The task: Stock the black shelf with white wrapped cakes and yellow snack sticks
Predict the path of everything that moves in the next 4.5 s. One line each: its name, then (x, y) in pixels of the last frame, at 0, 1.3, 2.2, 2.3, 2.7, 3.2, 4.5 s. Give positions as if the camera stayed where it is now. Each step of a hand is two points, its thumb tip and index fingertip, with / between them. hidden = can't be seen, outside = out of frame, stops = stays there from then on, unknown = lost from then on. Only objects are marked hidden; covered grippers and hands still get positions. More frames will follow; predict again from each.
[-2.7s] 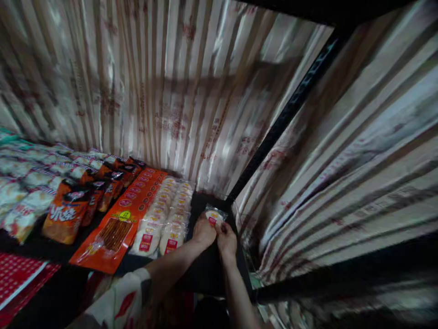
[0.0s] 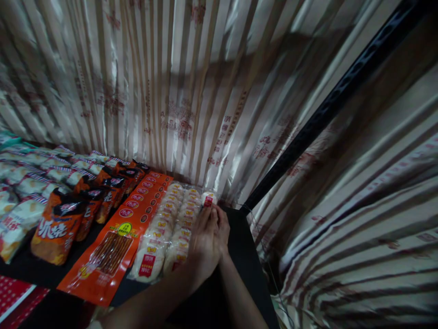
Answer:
left hand: (216, 226)/(221, 212) (189, 268)/(182, 238) (186, 265)/(180, 238) (185, 265)/(180, 238) (183, 265)/(177, 236) stops
right hand: (215, 212)/(212, 205) (191, 212)/(196, 204) (190, 212)/(196, 205) (190, 212)/(196, 205) (189, 211)/(195, 205) (188, 211)/(193, 204) (186, 205)/(194, 198)

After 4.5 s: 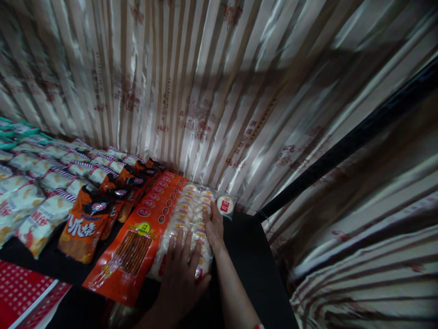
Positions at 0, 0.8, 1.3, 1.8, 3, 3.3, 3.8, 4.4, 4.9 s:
left hand: (210, 273)/(201, 243) (204, 269)/(197, 240) (205, 272)/(197, 240) (203, 270)/(195, 238) (202, 272)/(196, 238) (201, 270)/(199, 239) (156, 246)/(160, 232) (149, 239)/(149, 222) (150, 241)/(150, 223)
right hand: (206, 210)/(211, 202) (204, 209)/(210, 202) (203, 209)/(210, 202) (202, 208)/(209, 202) (208, 207)/(211, 199) (211, 212)/(214, 203) (197, 212)/(198, 199) (151, 208)/(155, 191) (153, 206)/(158, 190)

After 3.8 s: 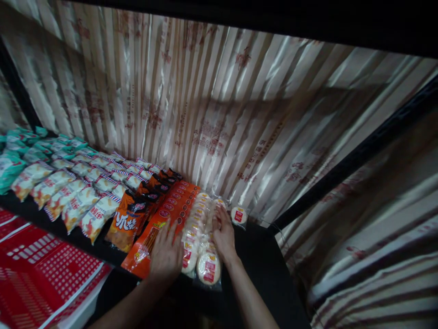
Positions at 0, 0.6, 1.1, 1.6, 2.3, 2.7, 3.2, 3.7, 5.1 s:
left hand: (183, 243)/(185, 233) (174, 239)/(174, 225) (174, 241)/(173, 226) (175, 242)/(174, 226) (171, 237)/(172, 225) (170, 236)/(171, 225) (176, 238)/(177, 226) (186, 254)/(186, 237) (190, 263)/(186, 241)
right hand: (215, 218)/(216, 208) (174, 213)/(177, 199) (175, 212)/(178, 198) (176, 208)/(179, 198) (200, 239)/(195, 229) (225, 290)/(220, 276) (228, 305)/(224, 287) (224, 300)/(223, 280) (210, 272)/(223, 258)

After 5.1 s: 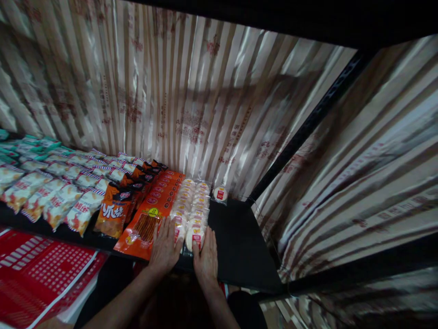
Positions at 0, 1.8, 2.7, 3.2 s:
left hand: (179, 236)/(174, 220) (186, 196)/(185, 191) (198, 227)/(202, 215) (202, 241)/(206, 229)
right hand: (196, 240)/(207, 228) (210, 202)/(211, 200) (224, 200)/(227, 197) (217, 197)/(219, 194)

